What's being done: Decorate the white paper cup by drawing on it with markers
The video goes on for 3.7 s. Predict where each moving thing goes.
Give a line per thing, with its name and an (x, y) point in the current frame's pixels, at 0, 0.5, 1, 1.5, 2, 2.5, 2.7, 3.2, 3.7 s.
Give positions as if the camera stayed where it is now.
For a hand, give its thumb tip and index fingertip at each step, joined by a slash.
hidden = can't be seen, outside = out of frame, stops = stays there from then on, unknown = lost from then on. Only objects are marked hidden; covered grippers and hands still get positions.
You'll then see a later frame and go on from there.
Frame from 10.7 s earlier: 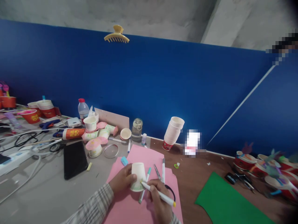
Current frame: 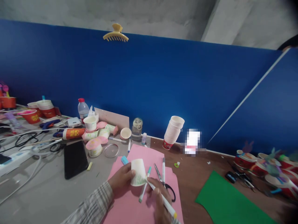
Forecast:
white marker with yellow end: (162, 197) (160, 194) (160, 195) (160, 192) stops
right hand: (157, 189)/(149, 181) (153, 185)/(148, 185) (153, 186)/(148, 187) (154, 184)/(149, 185) (154, 183)/(149, 185) (154, 184)/(148, 186) (153, 184)/(148, 186) (153, 184)/(148, 187) (154, 181)/(149, 184)

